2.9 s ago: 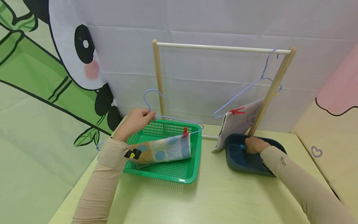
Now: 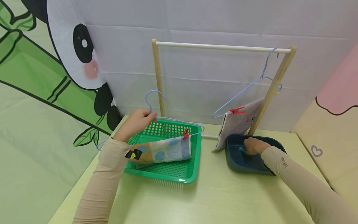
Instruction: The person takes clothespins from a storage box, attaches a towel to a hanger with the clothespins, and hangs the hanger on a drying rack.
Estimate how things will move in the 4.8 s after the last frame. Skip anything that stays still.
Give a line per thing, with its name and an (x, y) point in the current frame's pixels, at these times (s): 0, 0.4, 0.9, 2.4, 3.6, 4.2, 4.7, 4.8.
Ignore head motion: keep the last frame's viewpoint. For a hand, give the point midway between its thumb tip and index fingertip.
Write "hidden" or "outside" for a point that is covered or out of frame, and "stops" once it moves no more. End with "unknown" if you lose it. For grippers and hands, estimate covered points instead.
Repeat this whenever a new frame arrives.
light blue wire hanger: (157, 118) (157, 118) (158, 117) (158, 116) (154, 105) (153, 101) (151, 98) (151, 98)
polka-dot towel: (163, 152) (163, 152) (163, 152) (163, 151) (161, 145) (161, 143) stops
red clothespin: (186, 134) (186, 133) (187, 133) (187, 131) (186, 118) (187, 114) stops
left hand: (151, 118) (152, 119) (151, 119) (151, 119) (148, 108) (147, 104) (143, 101) (144, 101)
right hand: (242, 151) (241, 150) (241, 150) (238, 148) (234, 144) (233, 144) stops

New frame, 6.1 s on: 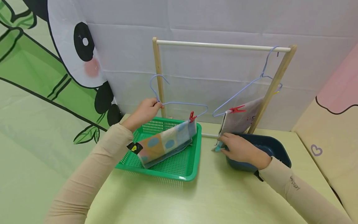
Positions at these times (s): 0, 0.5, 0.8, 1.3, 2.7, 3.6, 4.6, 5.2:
light blue wire hanger: (163, 104) (166, 105) (166, 105) (166, 108) (170, 111) stops
polka-dot towel: (167, 143) (167, 143) (167, 143) (167, 146) (166, 148) (162, 154) (158, 158) (156, 158)
red clothespin: (192, 117) (192, 117) (193, 119) (194, 121) (196, 123) (198, 126) stops
teal clothespin: (219, 147) (211, 146) (204, 145) (196, 146) (178, 149) (168, 151) (161, 151) (157, 150)
left hand: (158, 105) (161, 106) (162, 107) (161, 110) (164, 114) stops
right hand: (214, 146) (206, 146) (199, 144) (192, 146) (174, 149) (166, 151) (160, 150) (155, 150)

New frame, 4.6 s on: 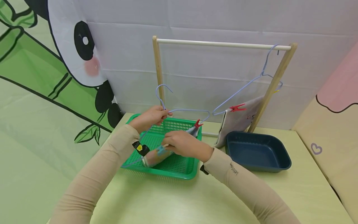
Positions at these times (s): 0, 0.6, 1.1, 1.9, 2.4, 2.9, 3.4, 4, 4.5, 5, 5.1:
light blue wire hanger: (169, 111) (169, 112) (169, 112) (170, 112) (170, 111) (167, 111) (168, 113) (168, 113) (168, 106) (170, 98) (170, 96)
polka-dot towel: (158, 156) (157, 157) (156, 158) (155, 158) (156, 157) (164, 149) (167, 147) (167, 147) (166, 142) (167, 139) (167, 138)
teal clothespin: (162, 150) (157, 149) (157, 151) (155, 148) (154, 149) (149, 144) (148, 143) (146, 142) (145, 133) (146, 127) (146, 126)
left hand: (166, 113) (165, 114) (165, 114) (165, 115) (165, 113) (162, 113) (163, 115) (161, 115) (160, 111) (158, 105) (157, 104)
right hand: (160, 148) (155, 148) (154, 151) (151, 149) (153, 147) (165, 134) (174, 115) (176, 115) (178, 109) (181, 101) (181, 100)

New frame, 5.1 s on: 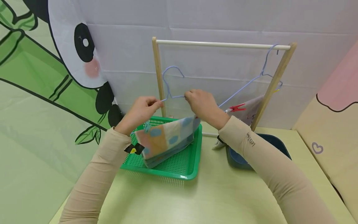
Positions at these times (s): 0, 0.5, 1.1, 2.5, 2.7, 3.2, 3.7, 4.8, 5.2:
light blue wire hanger: (171, 97) (176, 88) (186, 78) (208, 65) (209, 65) (209, 69) (211, 73) stops
polka-dot towel: (168, 139) (171, 134) (180, 128) (197, 116) (198, 116) (199, 119) stops
red clothespin: hidden (203, 109) (212, 101) (229, 89) (230, 89) (232, 93) (233, 95) (228, 95) (227, 95)
teal clothespin: (147, 126) (153, 120) (163, 110) (186, 97) (186, 97) (188, 101) (189, 104) stops
left hand: (158, 104) (156, 101) (158, 97) (179, 83) (179, 83) (181, 85) (182, 88) stops
right hand: (182, 100) (187, 92) (196, 82) (214, 68) (215, 69) (217, 73) (218, 77) (214, 80) (214, 79)

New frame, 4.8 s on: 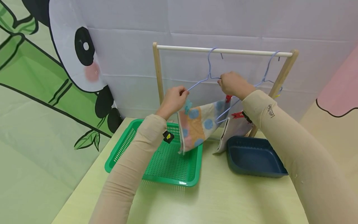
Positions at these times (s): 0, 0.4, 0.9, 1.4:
left hand: (184, 94) (183, 92) (171, 98) unknown

